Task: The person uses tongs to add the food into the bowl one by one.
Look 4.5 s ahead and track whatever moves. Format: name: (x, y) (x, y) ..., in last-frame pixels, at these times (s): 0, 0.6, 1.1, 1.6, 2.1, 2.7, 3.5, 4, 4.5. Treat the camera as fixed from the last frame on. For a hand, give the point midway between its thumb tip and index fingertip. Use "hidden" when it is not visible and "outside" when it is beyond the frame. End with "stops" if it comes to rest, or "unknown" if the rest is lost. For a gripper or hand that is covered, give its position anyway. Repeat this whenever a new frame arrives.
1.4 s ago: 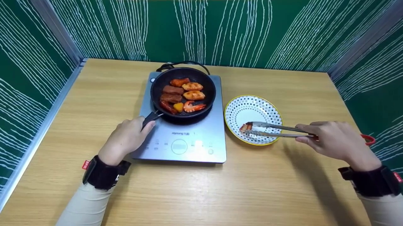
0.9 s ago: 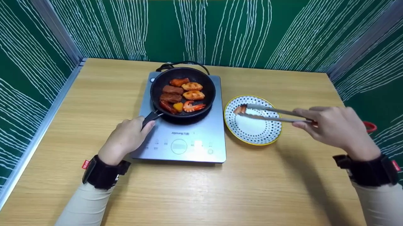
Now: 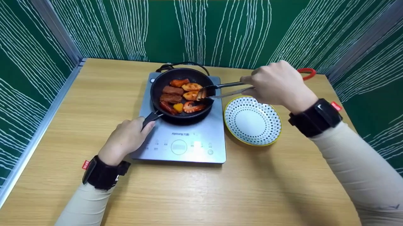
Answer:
metal tongs with red handle: (240, 88) (231, 89) (231, 89) (230, 89) (260, 92) (275, 108) (270, 117) (268, 121) (268, 122)
small striped pork belly piece: (201, 94) (198, 98) (200, 98) (201, 98) (199, 103) stops
right hand: (249, 88) (242, 89) (246, 91) (246, 90) (269, 95) (283, 109) (284, 119) (283, 123) (282, 123)

